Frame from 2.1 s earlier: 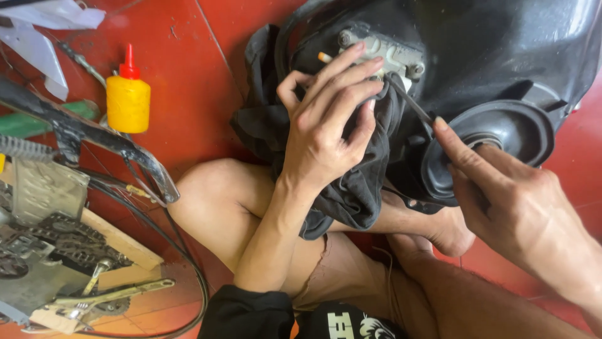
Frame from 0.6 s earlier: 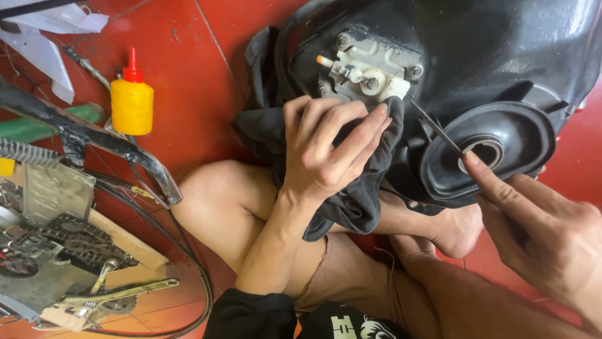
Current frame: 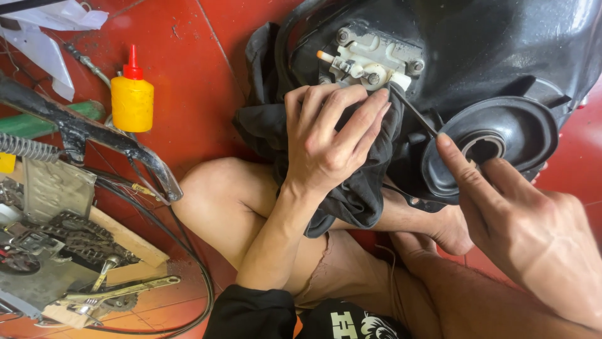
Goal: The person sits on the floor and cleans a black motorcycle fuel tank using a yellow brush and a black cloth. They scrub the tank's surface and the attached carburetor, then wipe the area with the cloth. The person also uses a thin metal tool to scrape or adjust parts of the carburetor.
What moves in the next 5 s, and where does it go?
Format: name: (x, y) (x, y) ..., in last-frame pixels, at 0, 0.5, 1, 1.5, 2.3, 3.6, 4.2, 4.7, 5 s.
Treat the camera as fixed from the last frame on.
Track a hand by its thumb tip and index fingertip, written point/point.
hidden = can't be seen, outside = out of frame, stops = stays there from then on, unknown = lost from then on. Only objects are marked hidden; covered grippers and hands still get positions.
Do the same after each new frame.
black cloth: (356, 181) (353, 184) (351, 188) (353, 168) (356, 163) (348, 149) (337, 140) (314, 143) (307, 129)
thin metal tool with wooden handle: (438, 138) (439, 137) (431, 146) (426, 130) (460, 144) (530, 81) (426, 98) (381, 128) (419, 160)
left hand: (379, 102)/(385, 92) (382, 103)/(386, 94) (377, 116)/(378, 112) (355, 100)/(353, 92) (353, 86)/(355, 78) (366, 82)/(329, 94) (325, 93)/(315, 118) (367, 123)/(327, 122) (385, 121)/(353, 93)
right hand: (472, 188)/(450, 133) (488, 196)/(454, 136) (471, 193)/(442, 141) (466, 180)/(434, 127) (482, 184)/(467, 143) (502, 102)/(554, 35) (433, 143)/(439, 83) (396, 176)/(394, 123) outside

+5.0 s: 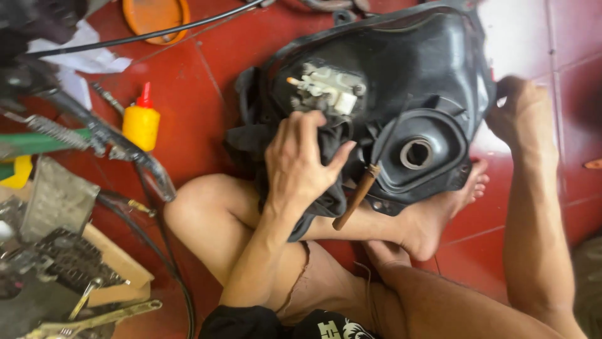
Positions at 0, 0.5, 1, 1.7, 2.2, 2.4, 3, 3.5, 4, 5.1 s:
black cloth: (292, 160) (276, 148) stops
thin metal tool with wooden handle: (374, 168) (382, 154) (391, 165) (388, 175) (391, 175) (390, 176) (392, 174) (390, 172) (394, 170) (401, 166)
yellow-handled brush: hidden hidden (541, 42) outside (433, 117) (344, 120) (446, 68) (413, 105) (446, 59) (400, 19)
left hand: (348, 142)/(323, 120) (375, 163)/(353, 130) (380, 177)/(375, 170) (373, 189)/(368, 185) (377, 194)/(368, 187) (371, 192)/(363, 188) (378, 194)/(366, 188) (375, 189)/(367, 189) (378, 190)/(373, 185) (385, 185)/(381, 179)
right hand: (494, 97)/(496, 98) (480, 98)/(489, 94) (570, 60)/(548, 48) (405, 3)/outside (412, 116)/(409, 126) (348, 116)/(321, 113) (429, 56)/(422, 55) (399, 92)/(396, 88) (423, 45)/(407, 44) (396, 35)/(386, 24)

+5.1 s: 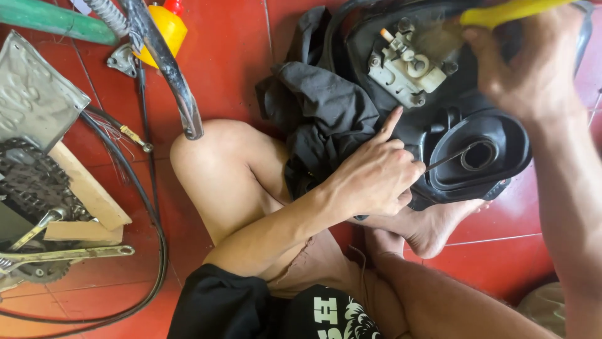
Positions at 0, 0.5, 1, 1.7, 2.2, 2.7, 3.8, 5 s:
thin metal tool with wooden handle: (426, 169) (426, 168) (428, 168) (426, 165) (430, 164) (430, 160) (436, 155) (444, 140)
yellow-handled brush: (489, 16) (479, 14) (473, 22) hidden hidden (388, 26) (462, 79) (493, 78)
left hand: (406, 185)/(403, 177) (406, 185)/(403, 179) (406, 182)/(402, 178) (404, 183)/(401, 176) (409, 180)/(404, 177) (408, 179)/(405, 174) (414, 171)/(407, 168) (426, 160)/(413, 154)
right hand: (475, 31)/(472, 16) (460, 28)/(462, 11) (462, 32)/(463, 12) unknown

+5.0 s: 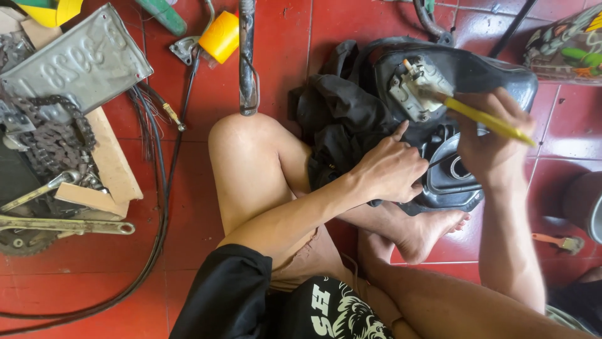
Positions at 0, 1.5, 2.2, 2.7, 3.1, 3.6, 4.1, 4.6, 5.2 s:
yellow-handled brush: (475, 115) (522, 43) (504, 65) (503, 65) (511, 57) (494, 64) (491, 70) (487, 88) (477, 108)
right hand: (449, 114)/(452, 104) (484, 51)/(491, 45) (477, 72)/(484, 63) (471, 70)/(478, 61) (477, 68)/(487, 56) (464, 64)/(475, 62) (465, 77)/(477, 66) (468, 92)/(479, 79) (463, 103)/(471, 97)

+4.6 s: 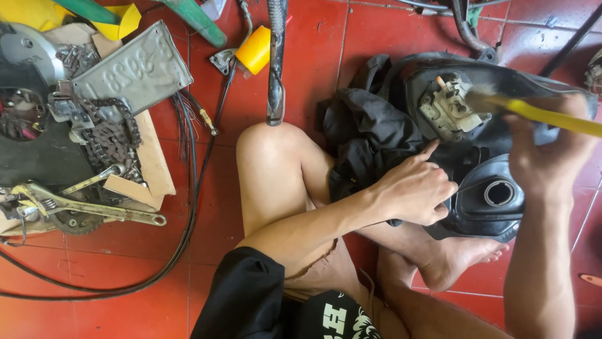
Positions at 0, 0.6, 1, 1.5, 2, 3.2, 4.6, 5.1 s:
thin metal tool with wooden handle: (458, 189) (456, 190) (454, 191) (450, 193) (450, 196) (451, 190) (442, 134) (457, 141)
yellow-handled brush: (536, 113) (529, 132) (552, 123) (548, 139) (560, 138) (568, 135) outside outside
left hand: (438, 201)/(432, 197) (437, 203)/(431, 197) (435, 203)/(431, 197) (432, 209)/(430, 200) (431, 209)/(427, 201) (438, 204)/(434, 195) (446, 136)/(447, 133) (460, 148)/(455, 142)
right hand: (513, 116)/(527, 103) (506, 127)/(515, 122) (514, 131)/(520, 123) (489, 133)/(495, 125) (502, 137)/(511, 130) (502, 137)/(515, 131) (472, 137)/(485, 130) (475, 129)/(521, 87)

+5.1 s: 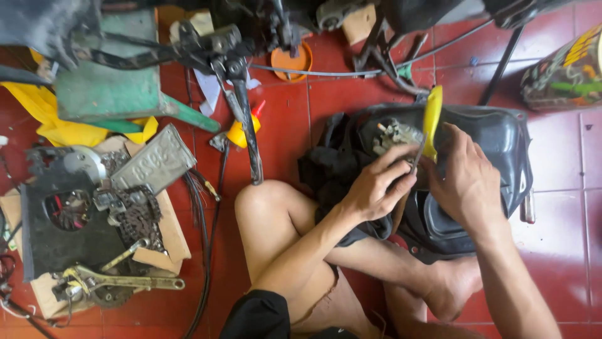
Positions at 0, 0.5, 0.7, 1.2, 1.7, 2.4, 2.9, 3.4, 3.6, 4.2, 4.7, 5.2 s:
black cloth: (337, 177) (337, 177) (347, 183) (367, 196) (373, 199) (372, 199) (372, 198) (370, 199) (371, 200) (371, 197) stops
thin metal tool with wooden handle: (411, 174) (411, 162) (401, 152) (402, 116) (388, 73) (390, 66) (404, 64) (402, 65) (403, 69) (401, 69) (396, 69) hidden
yellow-handled brush: (431, 130) (451, 135) (451, 135) (451, 135) (451, 135) (451, 135) (451, 135) (451, 135) (451, 135) (451, 135) (451, 135) hidden
left hand: (414, 179)/(411, 175) (420, 149)/(412, 156) (407, 142)/(412, 153) (383, 115)/(395, 118) (381, 126)/(389, 130) (383, 130)/(387, 130) (383, 130)/(390, 133) (382, 133)/(389, 134) (382, 133)/(390, 135) (383, 134)/(388, 134) (384, 134)/(388, 136) (386, 133)/(390, 129)
right hand: (427, 162)/(448, 125) (400, 178)/(415, 163) (395, 190)/(407, 154) (398, 149)/(404, 105) (392, 109)/(393, 59) (395, 107)/(397, 57) (407, 100)/(412, 55) (409, 98)/(412, 50) (407, 100)/(413, 54) (402, 109)/(411, 57) (398, 95)/(393, 64) (405, 109)/(403, 55)

